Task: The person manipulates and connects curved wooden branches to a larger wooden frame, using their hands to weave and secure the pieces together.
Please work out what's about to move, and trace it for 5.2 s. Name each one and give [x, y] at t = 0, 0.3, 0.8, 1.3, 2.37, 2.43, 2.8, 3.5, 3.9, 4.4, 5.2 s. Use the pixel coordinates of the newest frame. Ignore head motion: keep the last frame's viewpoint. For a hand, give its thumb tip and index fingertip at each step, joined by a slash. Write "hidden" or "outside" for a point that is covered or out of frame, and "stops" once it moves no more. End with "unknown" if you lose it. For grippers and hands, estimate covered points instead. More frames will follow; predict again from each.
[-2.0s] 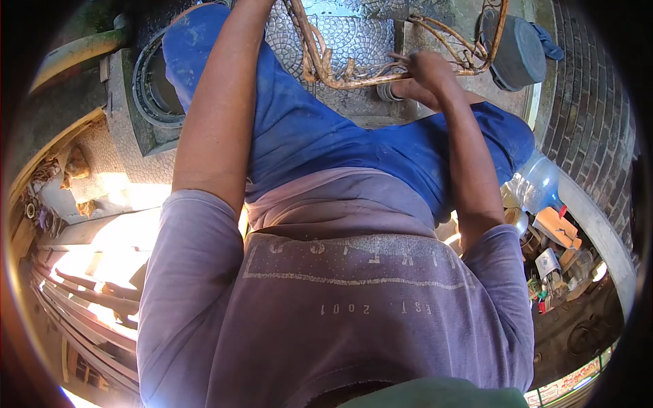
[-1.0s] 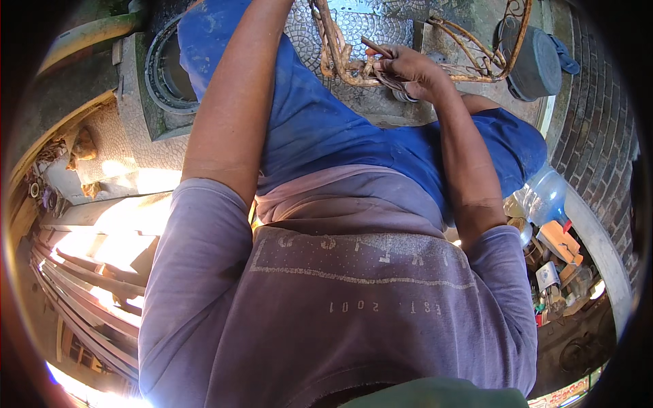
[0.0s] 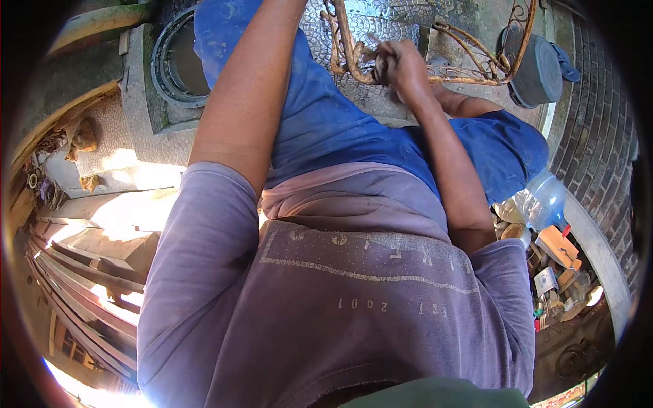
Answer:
rusty ornate metal frame: [434, 78] [431, 76] [428, 76] [427, 77] [435, 72] [436, 71] [441, 71] [433, 72] [428, 62] [435, 44] [428, 34]
small crumpled gray-brown rag: [382, 67] [377, 65] [361, 58] [360, 59] [394, 68] [385, 61] [374, 66] [514, 78] [502, 59] [506, 39] [505, 26]
slim brown-handled scraping tool: [386, 49] [376, 46] [359, 44] [356, 42] [401, 50] [397, 48] [368, 60] [534, 80] [522, 64] [525, 47] [525, 35]
right hand: [389, 52]/[384, 44] [384, 59]/[373, 51] [367, 57]/[362, 48] [367, 53]/[360, 43] [405, 65]/[402, 51] [402, 63]/[400, 51] [379, 73]/[377, 68] [523, 79]/[523, 79] [510, 59]/[519, 56] [514, 40]/[514, 36] [514, 29]/[513, 24]

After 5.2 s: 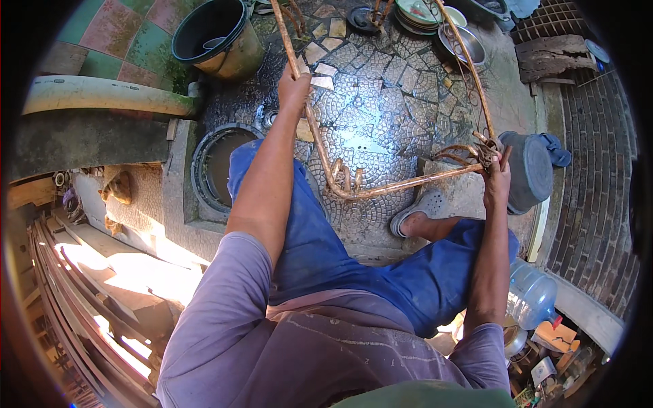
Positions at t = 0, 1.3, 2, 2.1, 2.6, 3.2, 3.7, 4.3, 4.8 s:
rusty ornate metal frame: [413, 183] [399, 192] [423, 178] [429, 175] [417, 172] [408, 166] [395, 172] [422, 180] [421, 182]
small crumpled gray-brown rag: [487, 154] [484, 169] [502, 152] [507, 149] [502, 148] [494, 150] [412, 167] [383, 190] [396, 174]
slim brown-handled scraping tool: [505, 157] [505, 175] [521, 163] [524, 162] [521, 159] [511, 157] [400, 168] [410, 177] [461, 189]
left hand: [309, 74]/[298, 61] [302, 77]/[296, 65] [320, 59]/[317, 53] [322, 58]/[323, 52] [317, 64]/[318, 61] [325, 122]/[311, 98] [346, 175]/[347, 150] [380, 200]/[379, 172] [392, 185]/[396, 176]
right hand: [495, 155]/[495, 148] [494, 171]/[495, 163] [512, 158]/[512, 153] [514, 153]/[515, 148] [510, 153]/[510, 151] [499, 154]/[501, 151] [416, 176]/[423, 161] [399, 182]/[394, 171] [450, 190]/[443, 183]

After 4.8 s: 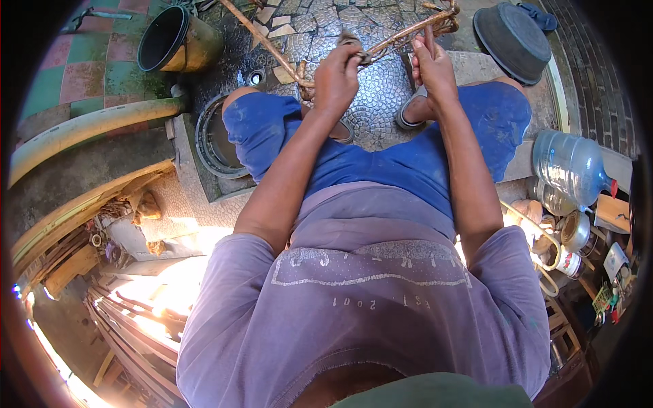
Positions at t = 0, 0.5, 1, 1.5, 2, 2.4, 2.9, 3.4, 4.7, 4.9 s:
small crumpled gray-brown rag: [353, 48] [360, 54] stops
slim brown-handled scraping tool: [430, 40] [420, 33] [418, 34] [422, 33] [433, 26] [427, 29] [444, 26] [454, 14] [455, 8] [454, 13]
left hand: [355, 59]/[355, 50] [358, 71]/[358, 58] [363, 69]/[362, 60] stops
right hand: [416, 42]/[412, 44] [416, 32]/[414, 20] [421, 39]/[412, 24] [426, 33]/[419, 20] [439, 28]/[430, 18] [431, 32]/[423, 22] [442, 33]/[441, 16] [454, 25]/[452, 9] [461, 15]/[452, 1] [456, 18]/[450, 6]

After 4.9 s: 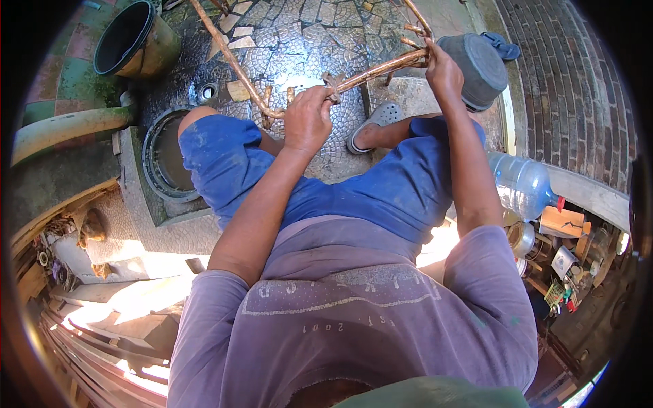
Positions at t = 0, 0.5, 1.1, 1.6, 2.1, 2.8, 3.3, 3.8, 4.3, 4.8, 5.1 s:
rusty ornate metal frame: [359, 78] [361, 77] [353, 78] [339, 87] [339, 88] [345, 84] [353, 82] stops
small crumpled gray-brown rag: [333, 86] [332, 87] [325, 86] [254, 80] stops
slim brown-handled scraping tool: [428, 48] [434, 51] [389, 63] [363, 76] [362, 78] [301, 105] [295, 107] [295, 102] [298, 96] [296, 107] [295, 93]
left hand: [328, 103]/[330, 94] [326, 102]/[328, 90] [318, 100]/[318, 91] [252, 82]/[246, 77] [253, 80]/[247, 77] [250, 81]/[251, 78] [250, 83]/[247, 82] [253, 80]/[251, 78] [254, 82]/[253, 79] stops
right hand: [428, 52]/[425, 40] [435, 54]/[436, 41] [389, 69]/[386, 54] [366, 86]/[358, 69] [360, 88]/[354, 70] [311, 116]/[297, 102] [310, 110]/[295, 105] [313, 102]/[299, 102] [315, 98]/[297, 93] [311, 105]/[297, 104] [309, 96]/[298, 93]

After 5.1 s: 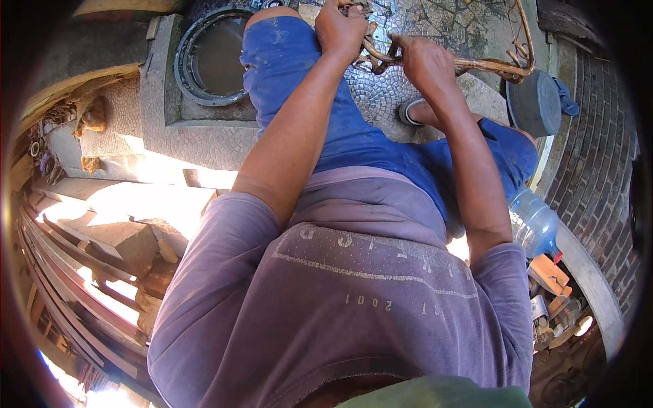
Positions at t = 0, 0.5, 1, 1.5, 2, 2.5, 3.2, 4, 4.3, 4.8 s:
rusty ornate metal frame: [457, 62] [454, 62] [451, 62] [449, 62] [451, 62] [446, 62] [450, 62] [437, 60] [442, 67] [450, 13]
small crumpled gray-brown rag: [354, 9] [357, 10] [352, 9] [353, 8] hidden hidden [347, 11] [341, 10] [347, 12] outside
slim brown-handled scraping tool: [394, 40] [377, 31] [409, 56] [404, 58] [385, 58] [373, 52] [511, 85] [492, 69] [494, 79] [512, 66]
left hand: [355, 12]/[354, 7] [354, 9]/[354, 5] [352, 9]/[352, 6] [351, 8]/[347, 4] [355, 8]/[352, 4] [352, 9]/[348, 4] [349, 10]/[341, 10] [344, 10]/[334, 6] [349, 12]/[340, 6] outside
right hand: [408, 49]/[395, 41] [382, 40]/[373, 31] [418, 62]/[408, 52] [412, 72]/[401, 56] [395, 71]/[385, 56] [386, 72]/[373, 52] [508, 84]/[510, 80] [495, 69]/[491, 65] [500, 78]/[497, 74] [515, 69]/[511, 63]

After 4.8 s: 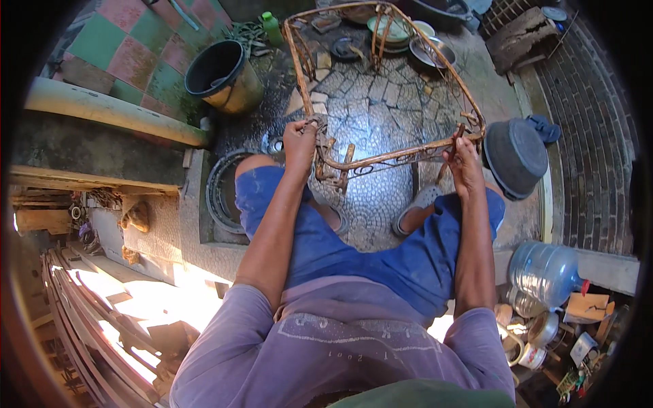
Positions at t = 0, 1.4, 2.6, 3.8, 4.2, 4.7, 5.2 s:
rusty ornate metal frame: [388, 122] [386, 97] [393, 70] [390, 121] [397, 129] [407, 132] [402, 130]
small crumpled gray-brown rag: [315, 125] [274, 116] [296, 97] [229, 176] [250, 214] [268, 202] hidden
slim brown-handled scraping tool: [457, 139] [493, 91] hidden [446, 142] hidden hidden hidden
left hand: [313, 123]/[309, 124] [288, 116]/[280, 117] [298, 97]/[291, 97] [230, 176]/[225, 178] [256, 213]/[249, 212] [274, 209]/[273, 211] [271, 214]/[266, 212]
right hand: [459, 141]/[456, 136] [491, 98]/[484, 93] [486, 98]/[485, 99] [463, 137]/[453, 139] [465, 167]/[455, 166] [467, 180]/[462, 174] [468, 179]/[461, 173]

